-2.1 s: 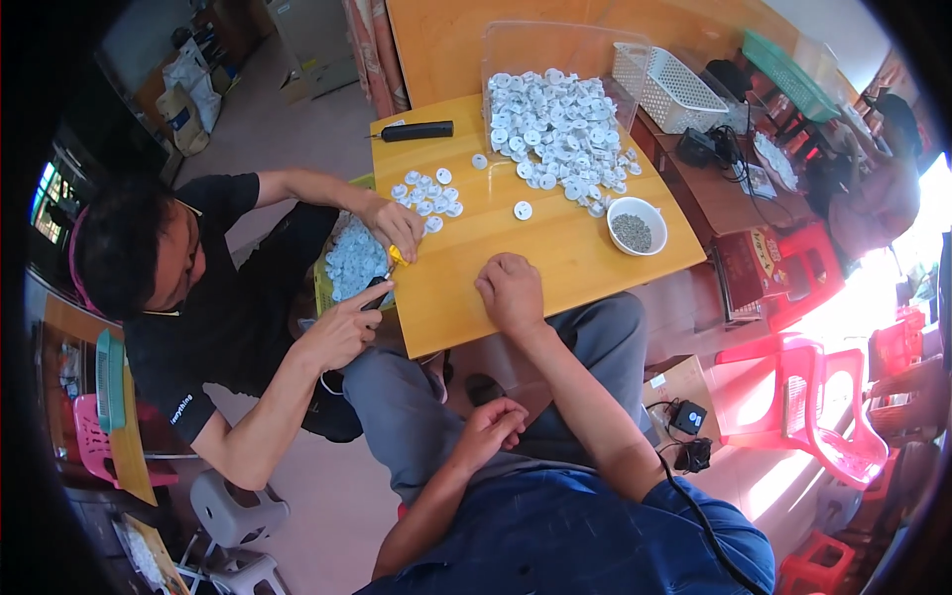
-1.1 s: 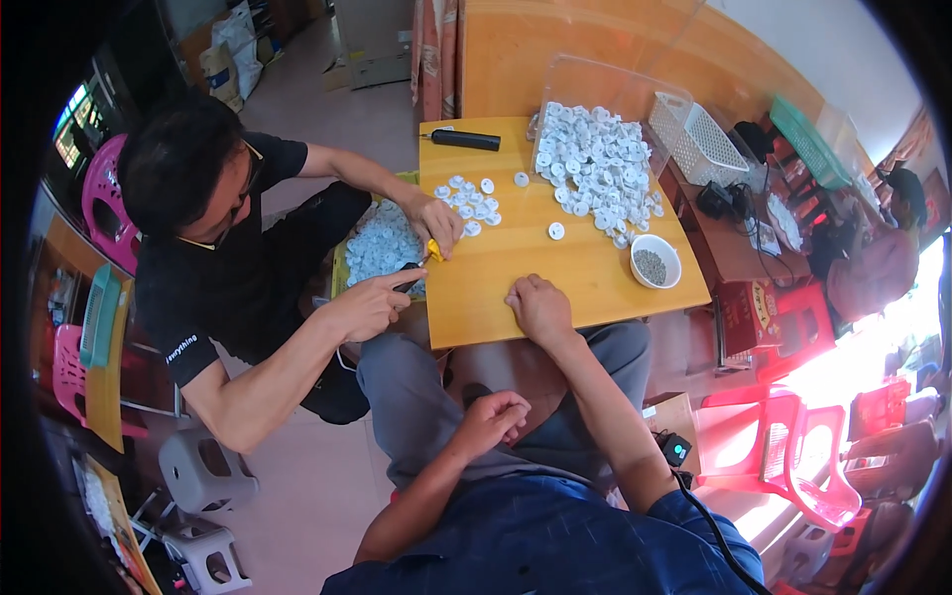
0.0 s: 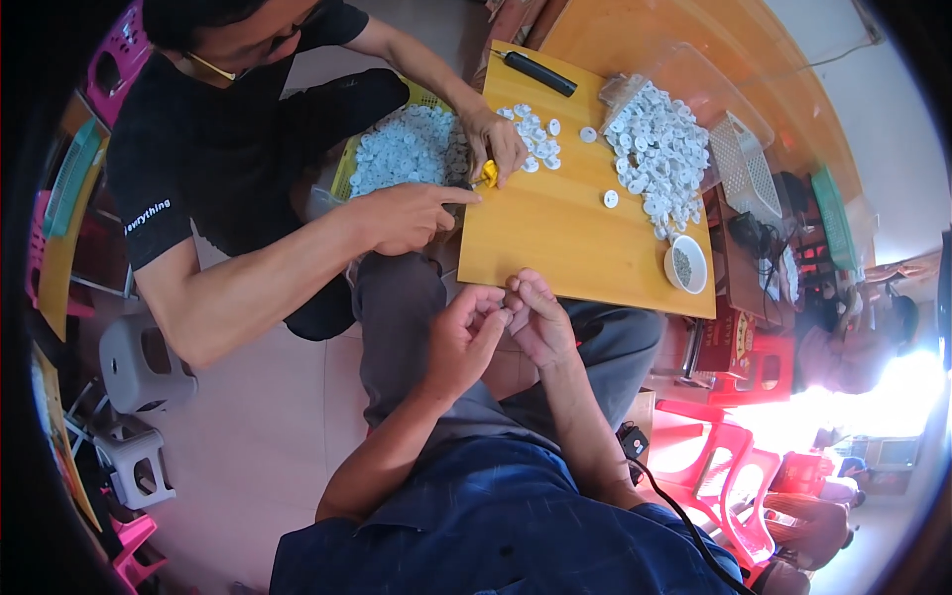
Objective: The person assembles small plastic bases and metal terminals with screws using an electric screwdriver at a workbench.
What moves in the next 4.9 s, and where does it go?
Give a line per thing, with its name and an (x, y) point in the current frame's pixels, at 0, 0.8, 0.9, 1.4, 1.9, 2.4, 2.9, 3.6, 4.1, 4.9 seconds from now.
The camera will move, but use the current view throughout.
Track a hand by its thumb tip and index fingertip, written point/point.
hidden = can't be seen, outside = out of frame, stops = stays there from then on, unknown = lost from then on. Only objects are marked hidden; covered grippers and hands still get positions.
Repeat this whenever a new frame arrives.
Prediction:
black electric screwdriver: (473, 206) (473, 206) (473, 206) (491, 205) (485, 209) (568, 279) (526, 405) (537, 401) (539, 395) (534, 380)
left hand: (502, 315)/(502, 296) (495, 312)/(492, 273) (493, 292)/(491, 241) (500, 229)/(498, 185) (504, 235)/(494, 201) (612, 293)/(593, 264) (547, 400)/(549, 367) (553, 409)/(550, 349) (554, 405)/(551, 346) (551, 393)/(547, 332)
right hand: (529, 283)/(524, 276) (539, 283)/(535, 271) (545, 283)/(541, 270) (574, 271)/(571, 262) (579, 276)/(577, 265) (614, 278)/(616, 267) (605, 293)/(607, 284) (596, 300)/(594, 290) (594, 302)/(592, 292) (590, 292)/(591, 277)

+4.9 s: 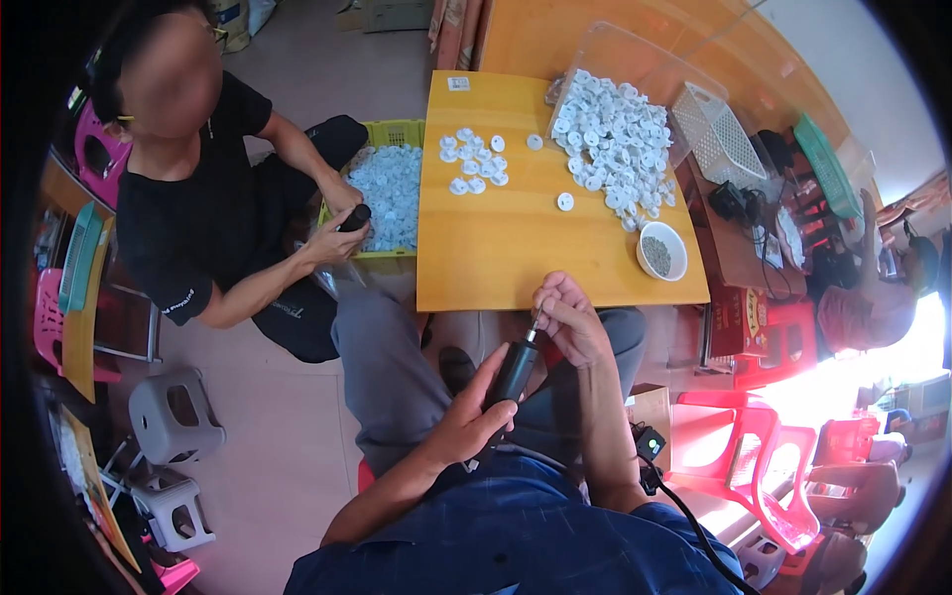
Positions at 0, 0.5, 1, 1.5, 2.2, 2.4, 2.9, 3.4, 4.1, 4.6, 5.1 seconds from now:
black electric screwdriver: (503, 396) (497, 369) (500, 363) (488, 356) (486, 350) (487, 350) (486, 350) (482, 351) (480, 350) stops
round white plastic base: (565, 201) (565, 201) (566, 207) (521, 266) (517, 269) stops
left hand: (516, 407)/(508, 348) (505, 385)/(489, 332) (512, 377)/(505, 332) (497, 369)/(488, 327) (498, 358)/(489, 321) (499, 358)/(488, 321) (499, 357)/(490, 321) (492, 357)/(490, 323) (490, 354)/(489, 323) (488, 352)/(486, 318) (487, 352)/(485, 316)
right hand: (547, 301)/(547, 286) (563, 237)/(563, 224) (564, 209)/(566, 197) (514, 271)/(516, 259) (510, 275)/(510, 260) stops

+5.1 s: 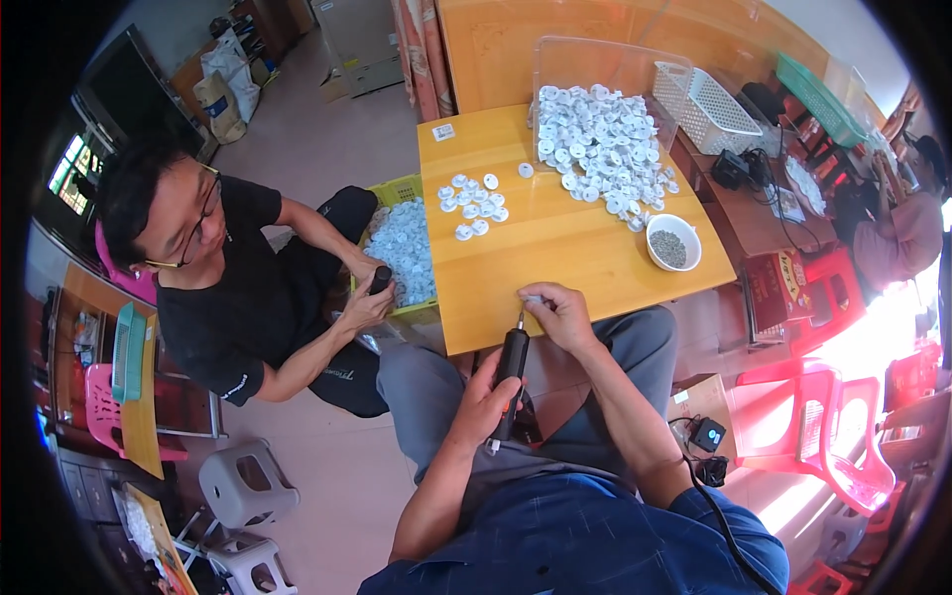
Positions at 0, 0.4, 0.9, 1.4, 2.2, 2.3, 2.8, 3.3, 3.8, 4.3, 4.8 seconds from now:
black electric screwdriver: (509, 376) (510, 377) (508, 377) (512, 379) (509, 404) (509, 404) (513, 402) (521, 409) (528, 411) stops
round white plastic base: (533, 299) (534, 300) (533, 299) (538, 286) (473, 250) (470, 250) (483, 244) (483, 246) (483, 247) (452, 245) (460, 251)
left hand: (519, 380)/(513, 347) (519, 380)/(513, 346) (519, 380)/(512, 345) (513, 378)/(519, 354) (521, 405)/(517, 378) (520, 404)/(517, 377) (525, 405)/(518, 375) (533, 416)/(528, 384) (539, 421)/(535, 389) stops
right hand: (528, 305)/(523, 293) (528, 304)/(523, 293) (527, 304)/(522, 293) (531, 290)/(527, 277) (469, 244)/(464, 247) (468, 243)/(463, 246) (488, 246)/(482, 235) (558, 208)/(555, 203) (476, 245)/(472, 237) (448, 238)/(448, 241) (458, 242)/(456, 246)

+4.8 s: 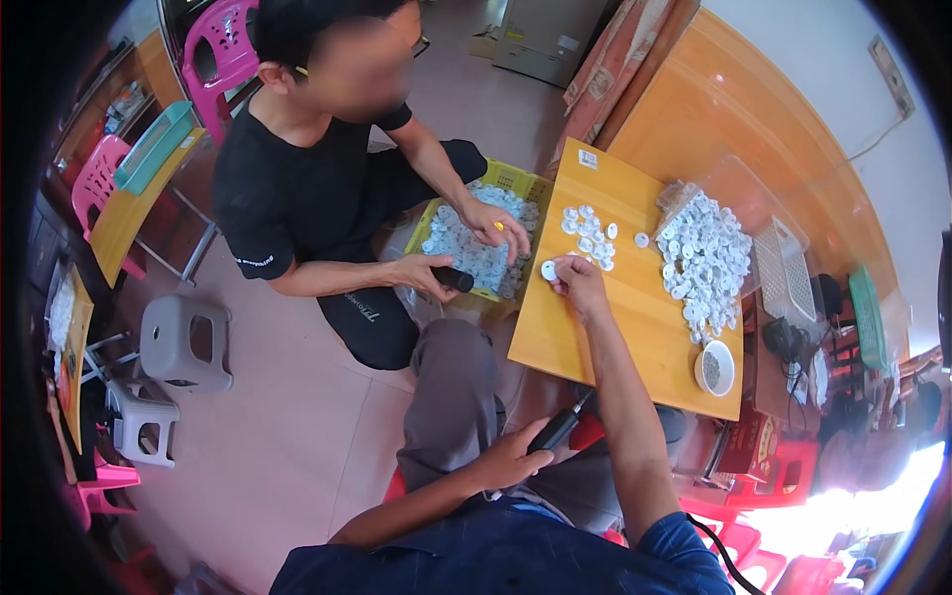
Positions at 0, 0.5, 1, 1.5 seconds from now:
round white plastic base: (549, 269) (546, 276) (503, 255) (503, 255)
right hand: (556, 262)/(551, 263) (555, 266)/(550, 269) (566, 260)/(563, 261) (641, 255)/(646, 237)

